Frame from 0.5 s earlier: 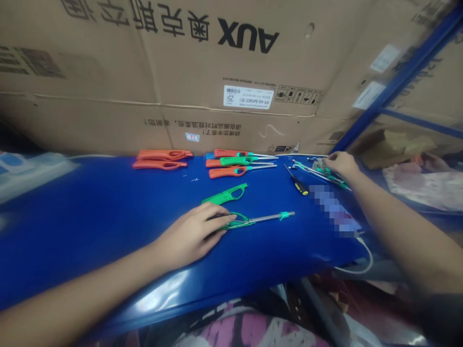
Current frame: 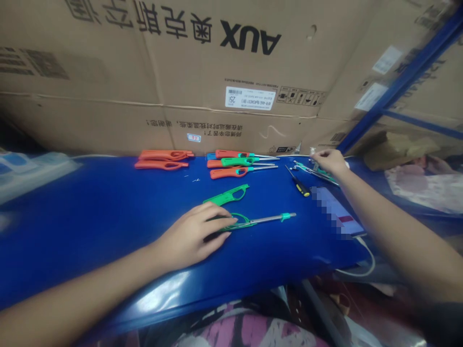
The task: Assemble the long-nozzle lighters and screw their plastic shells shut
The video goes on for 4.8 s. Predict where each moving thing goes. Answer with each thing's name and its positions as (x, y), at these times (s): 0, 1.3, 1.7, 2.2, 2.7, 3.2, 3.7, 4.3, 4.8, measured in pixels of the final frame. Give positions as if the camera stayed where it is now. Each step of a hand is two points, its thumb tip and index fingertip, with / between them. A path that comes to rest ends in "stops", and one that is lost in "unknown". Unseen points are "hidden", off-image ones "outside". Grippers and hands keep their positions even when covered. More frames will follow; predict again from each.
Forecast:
green lighter body with long metal nozzle: (240, 224) (221, 225) (227, 223) stops
left hand: (227, 233)/(240, 224) (218, 217)/(220, 211) (216, 207)/(220, 215) (219, 217)/(217, 218) (220, 219)/(220, 219) stops
right hand: (303, 153)/(305, 157) (233, 230)/(230, 228) (229, 223)/(233, 223) (228, 219)/(230, 219) stops

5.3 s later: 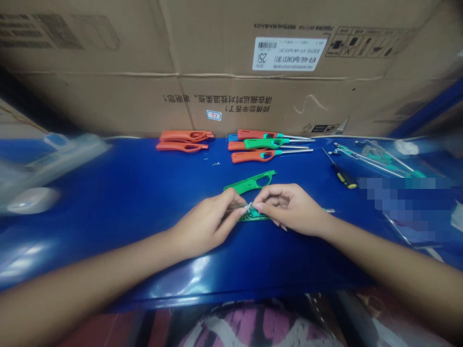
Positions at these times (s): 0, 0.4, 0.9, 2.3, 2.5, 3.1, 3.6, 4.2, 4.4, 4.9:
small lighter fuel tank with valve: (239, 207) (240, 207) (241, 208) (242, 208) (231, 211) (230, 215) (234, 214) stops
left hand: (245, 212)/(244, 211) (245, 212)/(244, 212) (245, 213)/(243, 212) (245, 211)/(244, 210) (243, 212)/(243, 211) (240, 221)/(243, 215) (239, 218)/(236, 216) (233, 219)/(235, 217) (229, 219)/(235, 215) (228, 216)/(235, 219)
right hand: (252, 207)/(257, 209) (252, 208)/(256, 211) (252, 208)/(257, 211) (251, 209)/(255, 211) (256, 206)/(256, 209) (261, 206)/(257, 209) (259, 216)/(254, 216) (264, 215)/(254, 217) (264, 215)/(254, 216) (264, 215)/(245, 212)

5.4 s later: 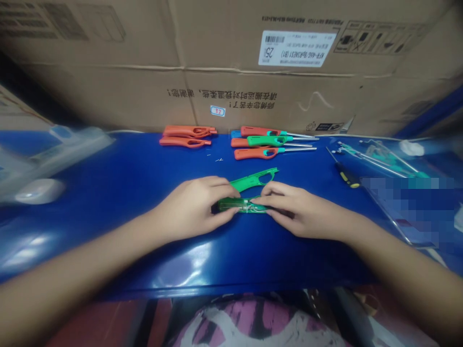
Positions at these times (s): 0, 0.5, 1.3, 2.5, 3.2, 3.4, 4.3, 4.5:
green lighter body with long metal nozzle: (250, 206) (255, 205) (260, 205) (254, 206) (251, 207) stops
green plastic shell half: (252, 179) (252, 179) (254, 179) (251, 198) (248, 201) stops
left hand: (236, 209)/(242, 202) (242, 220)/(256, 210) (241, 212)/(252, 203) (233, 207)/(245, 196) (232, 210)/(242, 200) (233, 209)/(243, 200) (234, 212)/(239, 203) (234, 209)/(238, 199)
right hand: (269, 213)/(248, 207) (270, 209)/(251, 206) (275, 189)/(259, 188) (262, 209)/(254, 193) (259, 212)/(252, 199) (260, 212)/(253, 199) (259, 214)/(253, 197) (262, 210)/(257, 199)

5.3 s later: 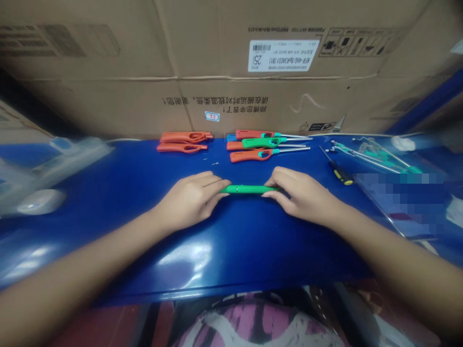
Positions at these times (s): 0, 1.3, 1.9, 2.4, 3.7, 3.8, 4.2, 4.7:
green lighter body with long metal nozzle: (247, 191) (249, 187) (243, 180) (247, 187) (243, 202) (243, 203) (244, 200) (249, 205)
green plastic shell half: (245, 188) (245, 185) (238, 179) (243, 186) (238, 201) (239, 202) (238, 199) (246, 204)
teal nozzle collar: hidden (322, 180) (291, 183) (272, 185) (267, 200) (268, 201) (267, 199) (264, 204)
left hand: (227, 194)/(233, 184) (225, 193)/(231, 187) (225, 192)/(227, 185) (225, 197)/(230, 186) (234, 210)/(236, 211) (234, 211)/(237, 210) (237, 203)/(233, 217) (233, 216)/(242, 202)
right hand: (266, 192)/(269, 190) (267, 188)/(261, 186) (282, 178)/(277, 164) (273, 188)/(261, 184) (269, 202)/(262, 202) (269, 203)/(263, 204) (270, 200)/(265, 202) (264, 206)/(266, 208)

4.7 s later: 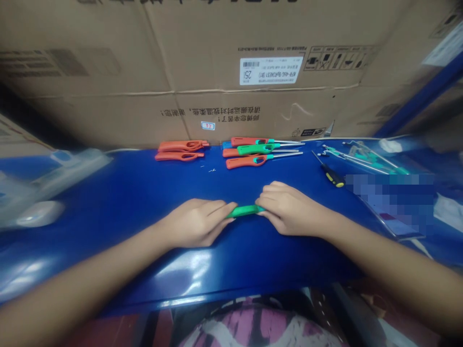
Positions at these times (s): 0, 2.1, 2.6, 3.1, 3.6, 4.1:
green lighter body with long metal nozzle: (245, 210) (248, 201) (244, 206) (247, 206) (263, 208) (262, 206)
green plastic shell half: (242, 209) (243, 200) (240, 205) (244, 206) (258, 208) (257, 206)
teal nozzle collar: (260, 208) (270, 194) (275, 196) (281, 198) (288, 200) hidden
black and yellow screwdriver: (333, 176) hidden (214, 176) (211, 171) (284, 158) (270, 169)
tiny silver screw: hidden hidden hidden (201, 173) (246, 190) (232, 206)
left hand: (229, 221)/(238, 207) (223, 209)/(227, 200) (235, 215)/(240, 201) (231, 217)/(240, 204) (240, 222)/(250, 203) (239, 211)/(240, 208)
right hand: (259, 210)/(261, 213) (324, 156)/(330, 150) (223, 179)/(212, 171) (222, 173)/(215, 169) (296, 137)/(286, 149) (282, 148)/(270, 161)

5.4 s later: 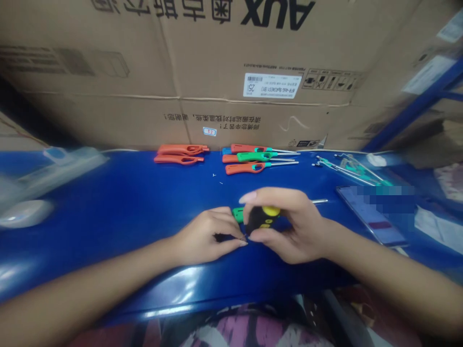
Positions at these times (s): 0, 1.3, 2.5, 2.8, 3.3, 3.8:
green lighter body with long metal nozzle: (239, 214) (256, 213) (251, 215) (253, 214) (259, 215) (263, 215)
green plastic shell half: (238, 213) (252, 212) (248, 214) (250, 213) (254, 214) (257, 214)
black and yellow screwdriver: (262, 217) (279, 177) (269, 189) (259, 181) (246, 178) (260, 181)
left hand: (245, 243)/(247, 246) (240, 228)/(247, 204) (238, 227)/(248, 209) (239, 226)/(248, 209) (242, 225)/(249, 214) (243, 225)/(249, 213)
right hand: (252, 237)/(239, 203) (263, 189)/(280, 157) (254, 204)/(269, 174) (250, 200)/(251, 159) (239, 190)/(232, 153) (253, 182)/(246, 157)

